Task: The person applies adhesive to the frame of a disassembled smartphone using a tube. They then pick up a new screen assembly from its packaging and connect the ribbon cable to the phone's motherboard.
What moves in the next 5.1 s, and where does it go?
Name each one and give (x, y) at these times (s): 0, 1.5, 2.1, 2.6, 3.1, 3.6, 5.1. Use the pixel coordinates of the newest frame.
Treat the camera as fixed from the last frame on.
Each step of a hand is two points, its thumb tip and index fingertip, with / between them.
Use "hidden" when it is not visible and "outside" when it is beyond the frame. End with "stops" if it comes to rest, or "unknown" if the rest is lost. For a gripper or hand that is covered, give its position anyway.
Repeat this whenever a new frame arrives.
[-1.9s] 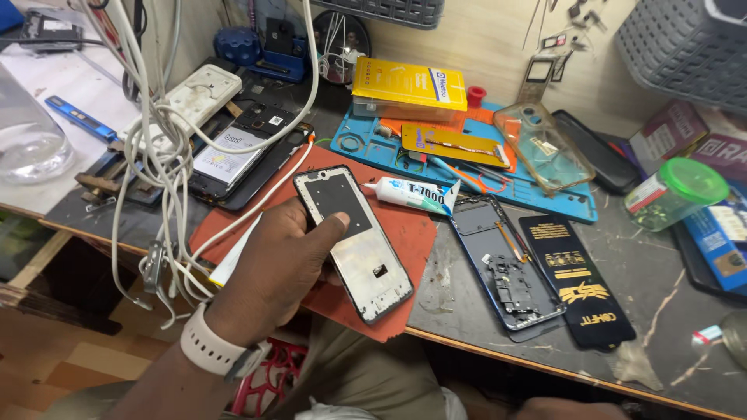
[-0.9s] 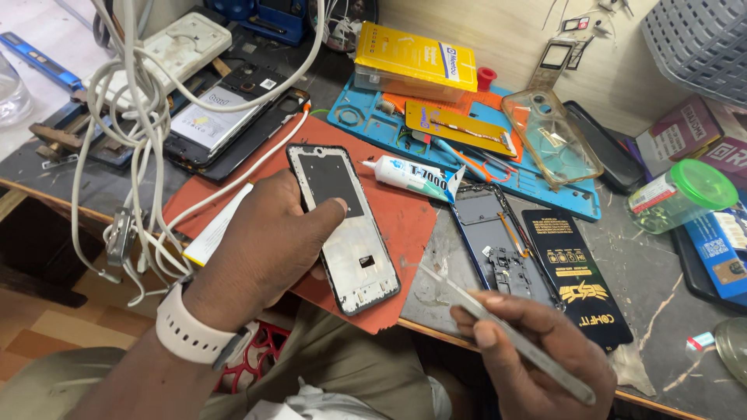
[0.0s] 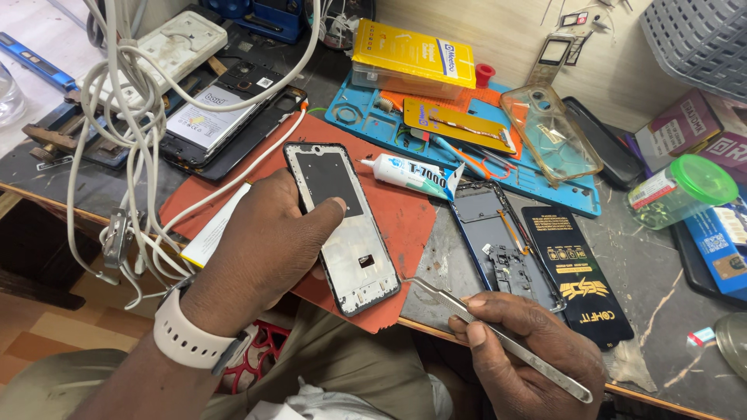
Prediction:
curved metal tweezers: (504, 339) (501, 306) (456, 260) (464, 272) (464, 269) (426, 228) (455, 278)
right hand: (479, 320)/(478, 303) (428, 285)/(436, 267) (419, 260)/(412, 253) (441, 272)/(417, 251) (441, 271)/(417, 256) (415, 241)/(398, 225) (434, 290)/(423, 270)

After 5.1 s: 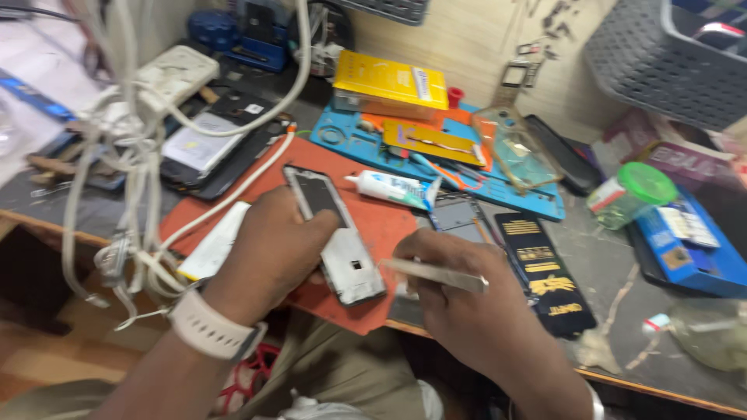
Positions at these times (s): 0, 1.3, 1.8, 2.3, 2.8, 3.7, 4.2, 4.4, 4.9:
white and blue T-7000 glue tube: (394, 190) (436, 186) (458, 257) (451, 236) (425, 248) (421, 250) (421, 253) (422, 255) (421, 259)
curved metal tweezers: (437, 274) hidden hidden (586, 228) stops
left hand: (332, 217)/(334, 229) (326, 217)/(319, 224) (339, 220)/(327, 228) (340, 216)/(334, 219) (339, 216)/(326, 231) stops
right hand: (419, 288)/(409, 270) (487, 212)/(482, 203) (478, 301)/(497, 269) (473, 260)/(494, 235) (452, 264)/(466, 247) (446, 265)/(459, 252) (447, 270)/(461, 257) (448, 270)/(461, 259) (446, 274)/(460, 264)

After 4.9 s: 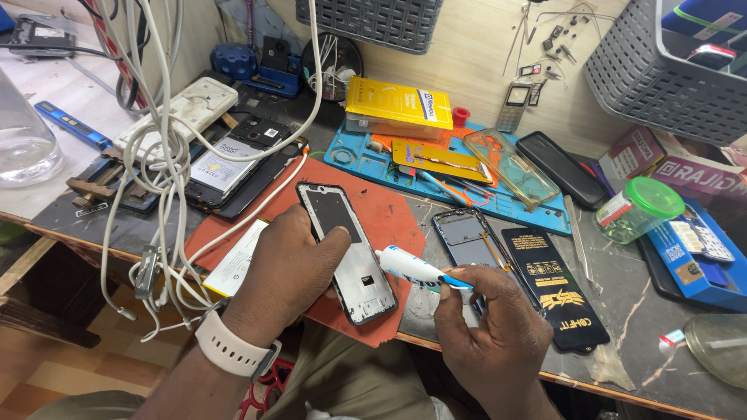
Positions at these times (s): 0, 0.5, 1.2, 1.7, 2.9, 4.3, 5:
white and blue T-7000 glue tube: (420, 271) (421, 272) (426, 284) (427, 284) (431, 287) (435, 296) (442, 308)
right hand: (446, 284)/(459, 275) (448, 287)/(462, 278) (455, 297)/(468, 289) (455, 299)/(466, 290) (460, 304)/(474, 292) (463, 311)/(478, 301) (471, 322)/(487, 311)

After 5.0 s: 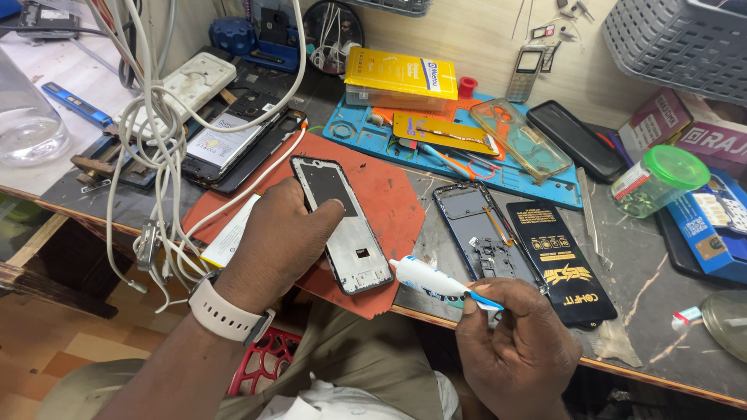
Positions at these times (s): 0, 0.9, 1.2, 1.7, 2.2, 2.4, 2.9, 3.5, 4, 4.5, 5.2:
silver and black phone frame: (342, 225) (337, 226) (337, 224) (307, 195) stops
white and blue T-7000 glue tube: (441, 285) (448, 302) (451, 304) (460, 245) (423, 259) (422, 261) (424, 262) (423, 263) (421, 264) (422, 264) (419, 272)
left hand: (335, 207)/(336, 219) (334, 207)/(328, 203) (334, 207)/(325, 198) (312, 201)/(302, 168) (313, 205)/(301, 173) stops
right hand: (471, 299)/(487, 287) (479, 315)/(498, 305) (489, 317)/(504, 306) (483, 266)/(493, 242) (443, 277)/(448, 256) (445, 277)/(448, 258) (445, 275)/(449, 258) (445, 277)/(450, 260) (444, 277)/(448, 262) (444, 278)/(448, 261) (442, 283)/(447, 270)

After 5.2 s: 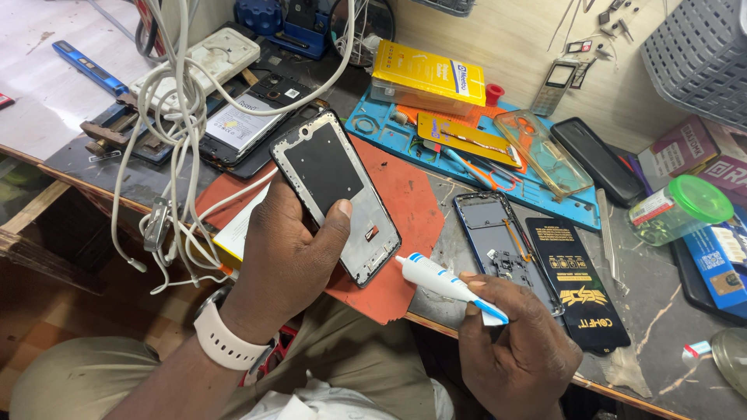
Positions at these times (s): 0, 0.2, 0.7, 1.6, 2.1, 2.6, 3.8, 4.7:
white and blue T-7000 glue tube: (447, 285) (447, 286) (448, 285) (446, 292) (443, 296) (442, 298) (441, 302) (436, 309)
right hand: (470, 298)/(479, 286) (468, 300)/(478, 284) (471, 301)/(479, 287) (467, 304)/(478, 291) (463, 306)/(473, 293) (463, 308)/(473, 293) (462, 309)/(471, 296) (467, 315)/(468, 302)

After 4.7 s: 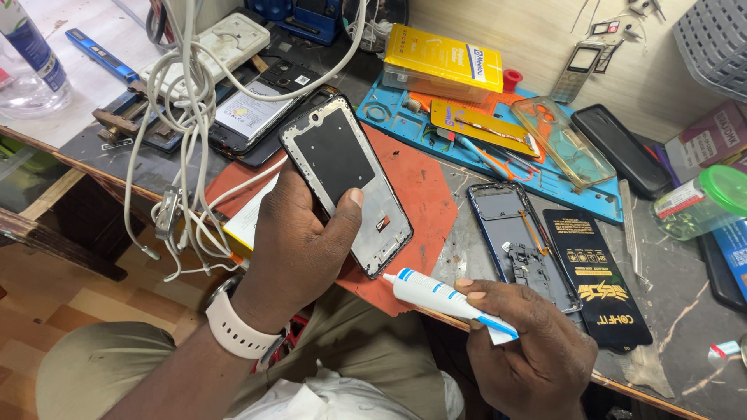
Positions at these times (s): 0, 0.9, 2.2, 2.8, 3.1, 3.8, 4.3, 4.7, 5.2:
silver and black phone frame: (347, 187) (346, 186) (349, 184) (370, 221) (360, 231) (377, 240) stops
white and blue T-7000 glue tube: (447, 301) (446, 303) (450, 299) (568, 252) (531, 272) (420, 265) (390, 282) stops
left hand: (354, 196)/(339, 157) (354, 197)/(339, 156) (355, 194)/(341, 153) (354, 192)/(377, 169) (352, 189)/(403, 193) (321, 132)/(425, 196) stops
right hand: (479, 308)/(481, 295) (478, 310)/(481, 297) (480, 309)/(483, 296) (589, 287)/(592, 273) (564, 289)/(573, 263) (453, 260)/(467, 249) (414, 279)/(425, 264) (416, 279)/(429, 263) (420, 274)/(431, 259)

